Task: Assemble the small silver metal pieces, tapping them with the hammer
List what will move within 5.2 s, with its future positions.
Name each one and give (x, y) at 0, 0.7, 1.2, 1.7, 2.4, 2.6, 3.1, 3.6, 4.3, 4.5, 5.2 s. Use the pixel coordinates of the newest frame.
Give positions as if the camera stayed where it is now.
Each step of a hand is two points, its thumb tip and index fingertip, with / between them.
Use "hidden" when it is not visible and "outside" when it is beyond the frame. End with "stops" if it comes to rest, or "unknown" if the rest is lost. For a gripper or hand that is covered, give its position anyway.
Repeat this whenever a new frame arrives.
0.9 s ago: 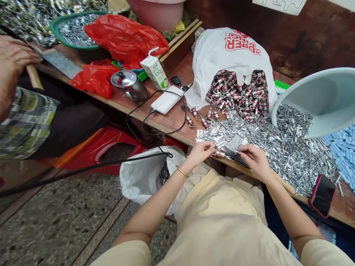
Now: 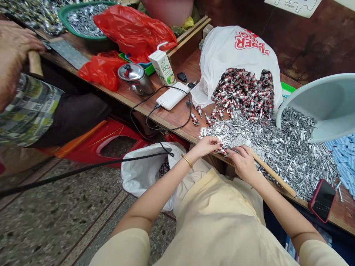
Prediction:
red and silver metal assembly: (224, 152) (231, 157) (235, 164) (230, 159) (229, 157) (229, 157) (230, 158) (230, 159) (229, 159) (227, 160) (225, 159)
left hand: (224, 148)/(222, 149) (231, 151)/(230, 153) (235, 159)/(233, 160) (232, 155)/(228, 156) (231, 152)/(228, 154) (231, 151)/(228, 154) (231, 152)/(228, 155) (232, 154)/(228, 157) (230, 155)/(228, 157) (229, 155)/(227, 158) (227, 156)/(224, 159)
right hand: (234, 158)/(225, 157) (242, 167)/(233, 168) (245, 176)/(238, 177) (239, 158)/(232, 157) (237, 166)/(232, 166) (238, 165)/(234, 166) (239, 165)/(235, 165) (238, 164)/(233, 161) (236, 163)/(230, 160) (234, 164)/(228, 161) (232, 163)/(226, 161)

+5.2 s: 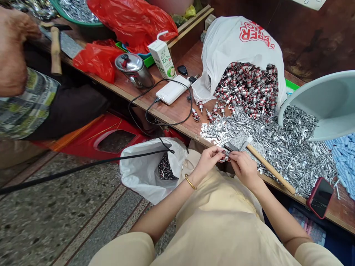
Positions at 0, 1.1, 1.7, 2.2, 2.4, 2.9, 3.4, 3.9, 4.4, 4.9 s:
red and silver metal assembly: (226, 156) (226, 156) (226, 156) (231, 158) (231, 158) (223, 150) (225, 147) stops
left hand: (228, 152)/(225, 156) (228, 153)/(224, 155) (228, 153)/(225, 155) (232, 154)/(231, 157) (230, 153)/(227, 156) (223, 145)/(219, 147) (224, 144)/(222, 144) (222, 143)/(222, 146) (221, 143)/(221, 147) (225, 144)/(222, 145)
right hand: (233, 160)/(227, 158) (232, 159)/(228, 158) (232, 159)/(228, 158) (239, 162)/(235, 160) (248, 156)/(245, 154) (241, 154)/(236, 153) (232, 150)/(226, 145) (228, 148)/(223, 145) (229, 151)/(220, 146) (234, 152)/(225, 146)

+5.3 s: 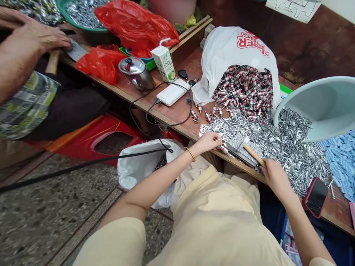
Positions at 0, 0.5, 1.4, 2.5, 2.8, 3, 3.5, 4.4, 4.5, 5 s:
wooden-handled hammer: (266, 166) (259, 165) (263, 165) (268, 162) stops
red and silver metal assembly: (224, 149) (224, 148) (224, 148) (230, 146) (233, 148) (230, 148) (228, 149) (239, 155) (239, 157) (243, 157)
left hand: (222, 143)/(220, 145) (223, 143)/(220, 146) (221, 144)/(220, 148) (228, 144)/(228, 143) (230, 149)/(229, 148) (229, 151)/(228, 148) (226, 150)/(228, 148) (233, 155)/(234, 158) (233, 157)/(235, 161) (237, 157)/(242, 160)
right hand: (264, 166)/(263, 163) (257, 165)/(249, 152) (255, 164)/(247, 152) (274, 141)/(270, 143) (250, 147)/(245, 147) (235, 146)/(230, 148) (231, 149)/(228, 152) (242, 159)/(239, 154) (243, 161)/(239, 156) (245, 161)/(244, 158)

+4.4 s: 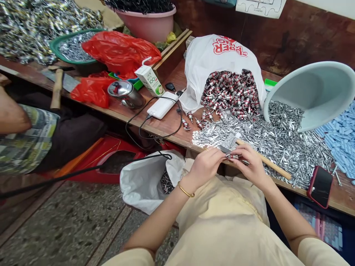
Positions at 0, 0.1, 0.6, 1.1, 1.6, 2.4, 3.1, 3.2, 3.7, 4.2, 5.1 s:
red and silver metal assembly: (229, 157) (229, 158) (232, 159) (228, 161) (229, 162) (216, 153) stops
left hand: (223, 158)/(225, 160) (223, 159)/(226, 163) (225, 160)/(231, 161) (222, 160)/(227, 166) (224, 158)/(224, 158) (216, 147)/(212, 149) stops
right hand: (233, 160)/(229, 156) (233, 162)/(229, 158) (234, 162)/(233, 159) (232, 164)/(231, 164) (248, 151)/(244, 153) (245, 148)/(243, 147) (230, 145)/(230, 144) (228, 145)/(229, 146) (221, 145)/(227, 147) (220, 145)/(223, 144) (216, 145)/(216, 147)

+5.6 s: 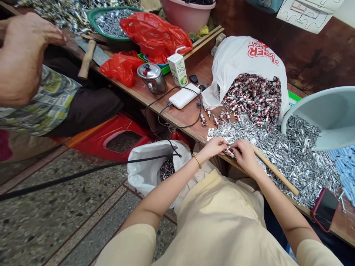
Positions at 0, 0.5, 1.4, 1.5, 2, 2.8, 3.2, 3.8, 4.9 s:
wooden-handled hammer: (273, 168) (273, 168) (273, 168) (275, 169) (271, 169) (270, 171) (265, 169) (268, 168) (271, 171)
right hand: (233, 148)/(231, 151) (232, 149)/(232, 152) (243, 151)/(241, 149) (255, 155)/(255, 151) (263, 162)/(260, 157) (254, 164)/(246, 153) (255, 161)/(247, 150) (254, 161)/(246, 151) (257, 163)/(248, 152)

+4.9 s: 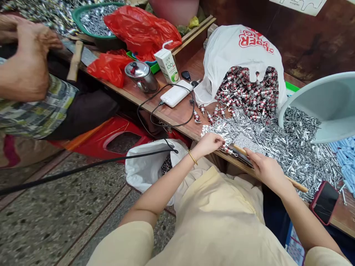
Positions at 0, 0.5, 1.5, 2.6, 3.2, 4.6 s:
wooden-handled hammer: (267, 167) (264, 167) (276, 165) stops
red and silver metal assembly: (227, 150) (227, 149) (241, 156) (239, 152) (236, 154) (244, 161)
left hand: (220, 144)/(224, 147) (221, 144)/(224, 147) (238, 155)/(240, 153) (234, 149)/(237, 150) (234, 151)/(237, 151) (241, 160)/(245, 161)
right hand: (252, 159)/(243, 149) (251, 160)/(243, 149) (246, 160)/(241, 155) (249, 150)/(244, 151) (242, 152)/(236, 153) (248, 164)/(245, 161)

